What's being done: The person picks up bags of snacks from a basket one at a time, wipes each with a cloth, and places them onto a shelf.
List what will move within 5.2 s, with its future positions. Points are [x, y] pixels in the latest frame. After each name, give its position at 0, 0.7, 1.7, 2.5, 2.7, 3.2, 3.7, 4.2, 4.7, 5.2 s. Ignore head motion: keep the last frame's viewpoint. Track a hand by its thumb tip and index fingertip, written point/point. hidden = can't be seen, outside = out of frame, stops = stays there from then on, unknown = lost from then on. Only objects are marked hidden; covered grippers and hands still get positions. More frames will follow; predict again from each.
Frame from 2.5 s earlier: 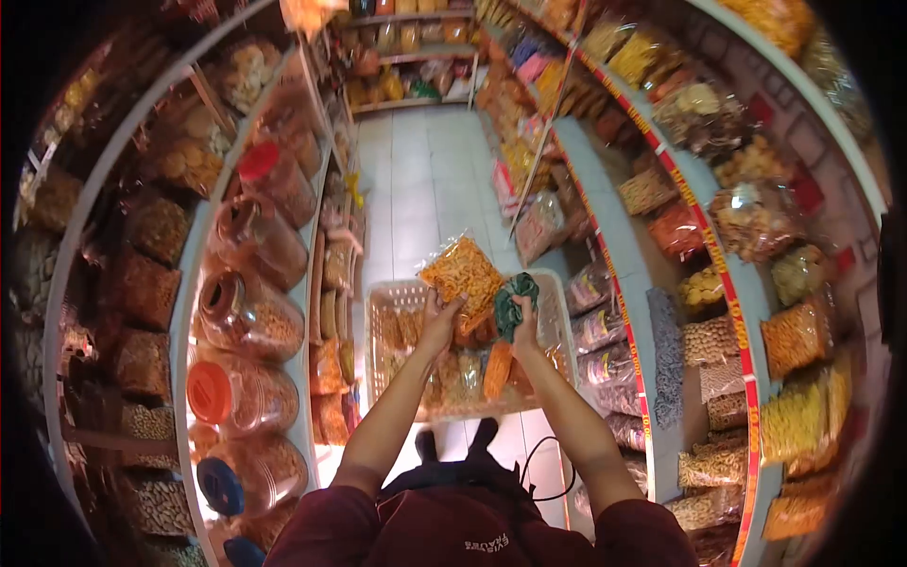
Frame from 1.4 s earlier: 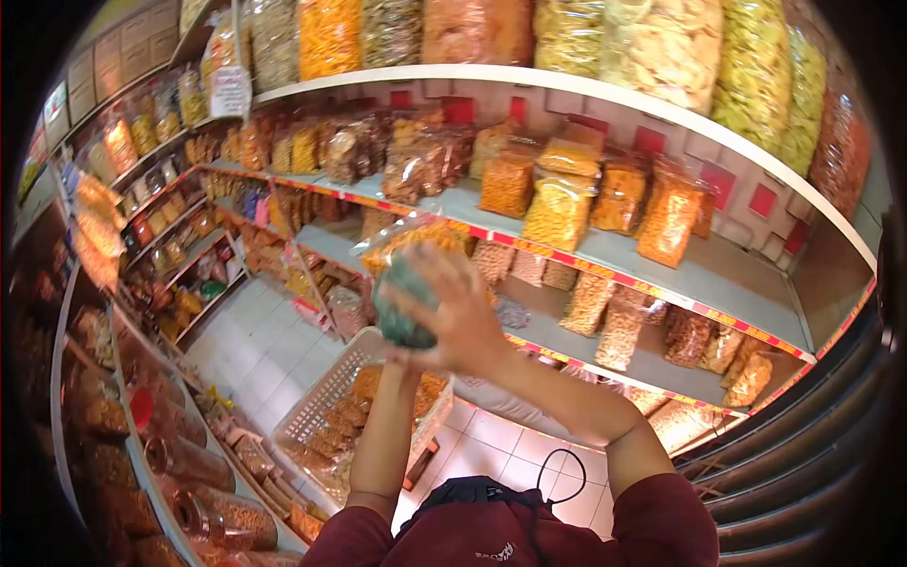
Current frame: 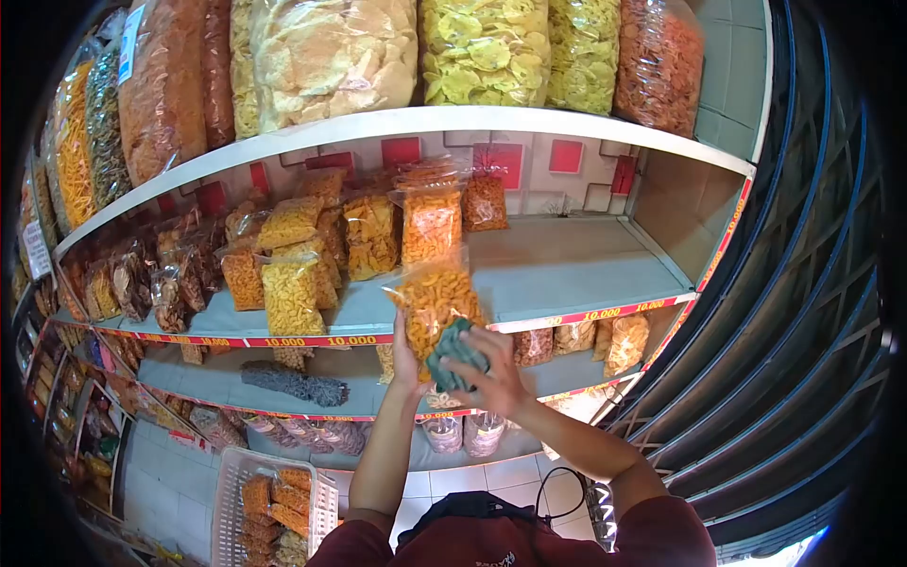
green checked cloth: [456, 356] [568, 222] [508, 222] [508, 228] [512, 223] [538, 169] [216, 398] [177, 498] [218, 482] [255, 484]
clear bag of orange macaroni snacks: [437, 308] [531, 217] [487, 201] [500, 207] [505, 206] [486, 212] stops
left hand: [395, 308]/[437, 294] [536, 214]/[513, 204] [481, 214]/[458, 192] [498, 222]/[486, 188] [497, 221]/[491, 193] [554, 199]/[534, 167] [215, 430]/[222, 386] [170, 514]/[177, 491] [214, 521]/[232, 520] [256, 509]/[269, 512]
right hand: [454, 384]/[446, 359] [579, 206]/[570, 205] [508, 207]/[519, 203] [504, 216]/[521, 209] [511, 212]/[533, 206] [533, 162]/[517, 163] [218, 424]/[217, 397] [182, 516]/[179, 502] [220, 493]/[228, 486] [250, 489]/[263, 487]

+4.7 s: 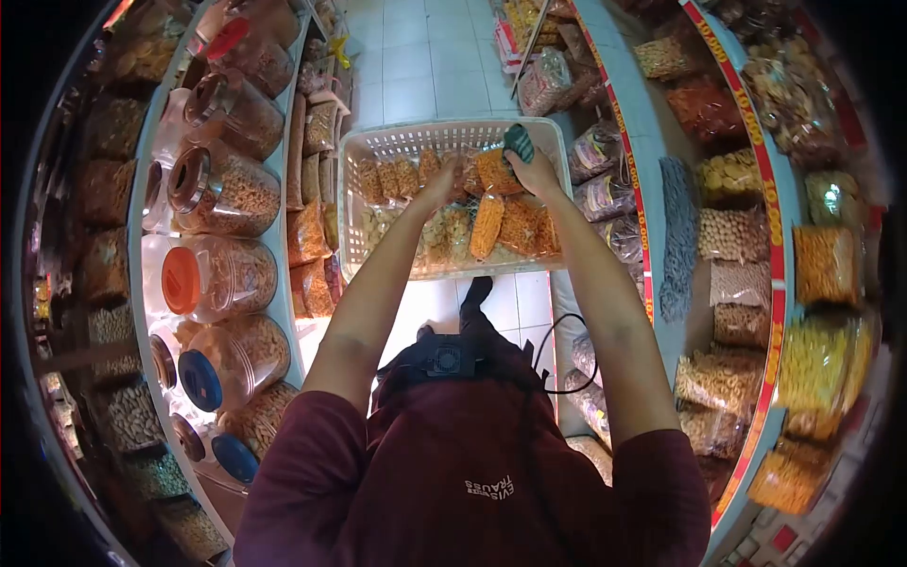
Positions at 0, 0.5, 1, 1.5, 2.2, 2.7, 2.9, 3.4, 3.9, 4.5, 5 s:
green checked cloth: [519, 143] [520, 172] [520, 165] [542, 115] outside outside outside outside [681, 566] outside [775, 545]
clear bag of orange macaroni snacks: [496, 170] [496, 167] [492, 153] [492, 59] [854, 257] hidden outside outside outside outside [778, 526]
left hand: [456, 152]/[464, 168] [485, 177]/[484, 190] [491, 176]/[482, 177] [475, 90]/[466, 70] [538, 562]/[780, 203] outside/[769, 566] outside/[751, 558] outside [726, 553]/outside outside/[750, 543] [776, 533]/[789, 513]
right hand: [506, 153]/[516, 156] [513, 169]/[519, 181] [513, 162]/[517, 168] [521, 121]/[543, 100] outside/[758, 547] outside unknown

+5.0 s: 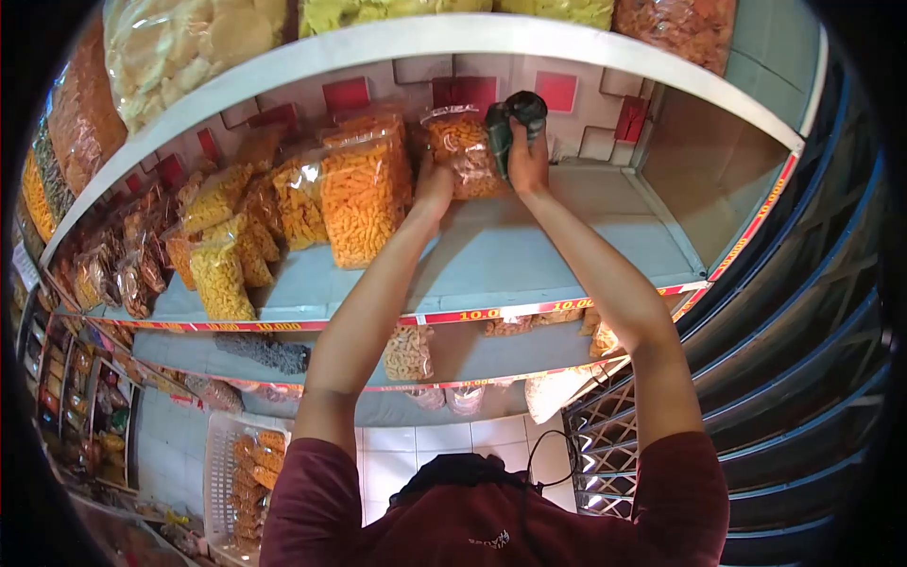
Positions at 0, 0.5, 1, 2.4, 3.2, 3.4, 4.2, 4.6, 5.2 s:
green checked cloth: [513, 125] [505, 145] [503, 151] [491, 163] [490, 181] [488, 183] [488, 180] [487, 178] [477, 143]
clear bag of orange macaroni snacks: [462, 153] [464, 172] [471, 174] [472, 168] [462, 167] [460, 168] [456, 168] [463, 166] [429, 214]
left hand: [461, 156]/[449, 144] [447, 170]/[429, 165] [448, 183]/[421, 156] [470, 206]/[451, 155] [467, 206]/[446, 158] [463, 206]/[442, 159] unknown
right hand: [513, 121]/[516, 115] [507, 141]/[501, 134] [503, 146]/[500, 139] [488, 160]/[495, 153] [489, 168]/[489, 160] [488, 170]/[488, 161] [487, 168]/[490, 162] [488, 168]/[494, 162] [480, 148]/[484, 118]

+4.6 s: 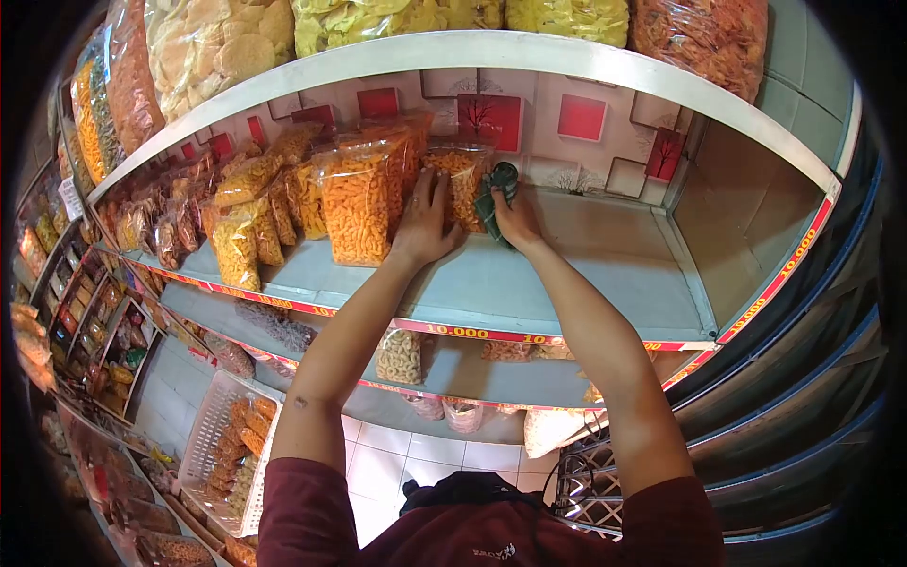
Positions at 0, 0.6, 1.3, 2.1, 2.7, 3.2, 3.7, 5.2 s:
green checked cloth: [495, 198] [455, 160] [121, 378] [255, 444] [248, 416] [210, 408] [102, 357] [60, 365]
clear bag of orange macaroni snacks: [458, 183] [450, 188] [440, 195] stops
clear bag of orange macaroni snacks: hidden hidden [253, 426] [253, 426] [253, 426] [215, 418] [102, 388] [81, 405]
left hand: [458, 226]/[443, 173] [450, 222]/[423, 153] [144, 404]/[113, 379] [256, 472]/[250, 472] [259, 452]/[257, 455] [228, 446]/[233, 449] [99, 420]/[106, 380] [79, 429]/[78, 395]
right hand: [495, 189]/[506, 183] [454, 164]/[467, 135] [116, 383]/[121, 351] [248, 441]/[251, 432] [242, 413]/[250, 408] [205, 405]/[210, 399] [93, 346]/[98, 348] [58, 368]/[55, 344]

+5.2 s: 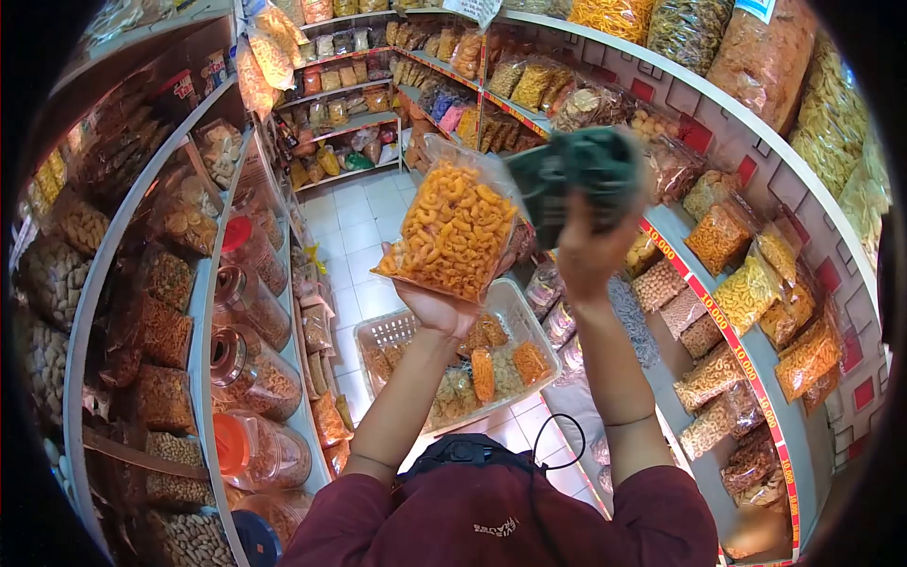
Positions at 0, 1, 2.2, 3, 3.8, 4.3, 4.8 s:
green checked cloth: [578, 181] [482, 250] [814, 457] hidden [840, 430] [828, 430] [841, 410]
clear bag of orange macaroni snacks: [452, 227] [462, 291] [826, 390] [846, 421] [849, 400] [840, 392] [833, 395]
left hand: [390, 245]/[441, 201] [433, 281]/[478, 257] [822, 413]/[824, 359] [834, 448]/[857, 403] [833, 422]/[836, 413] [835, 399]/[827, 388] [834, 392]/[830, 379]
right hand: [575, 180]/[611, 150] [477, 278]/[480, 246] [814, 466]/[827, 427] unknown

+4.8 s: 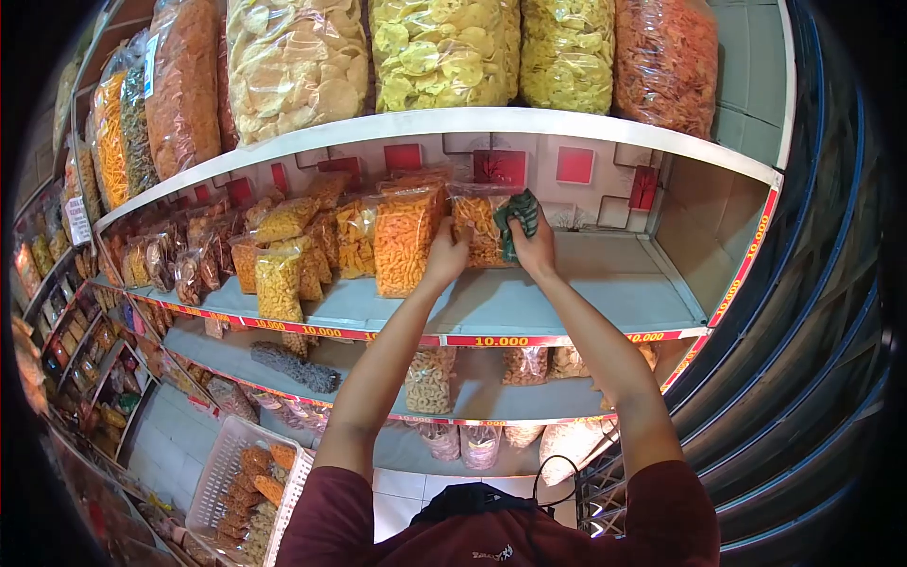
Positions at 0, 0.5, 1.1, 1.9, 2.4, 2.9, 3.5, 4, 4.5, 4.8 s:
green checked cloth: [516, 221] [502, 237] [525, 226] [196, 401] [241, 443] [266, 467] [262, 459] [239, 459] [111, 417] [98, 441]
clear bag of orange macaroni snacks: [482, 227] [476, 240] [478, 239] [464, 249] stops
clear bag of orange macaroni snacks: hidden hidden hidden [257, 460] [257, 460] [257, 460] [254, 458] [227, 450] [102, 389] [74, 391]
left hand: [470, 228]/[461, 224] [467, 244]/[453, 222] [475, 253]/[450, 216] [203, 407]/[207, 396] [203, 474]/[220, 475] [233, 461]/[248, 464] [237, 454]/[251, 456] [207, 455]/[222, 447] [93, 419]/[109, 394] [67, 429]/[66, 381]
right hand: [513, 218]/[520, 204] [500, 241]/[510, 220] [521, 217]/[537, 207] [195, 417]/[191, 377] [231, 438]/[239, 435] [256, 457]/[267, 463] [255, 442]/[262, 452] [236, 443]/[238, 450] [110, 416]/[116, 408] [97, 444]/[100, 427]

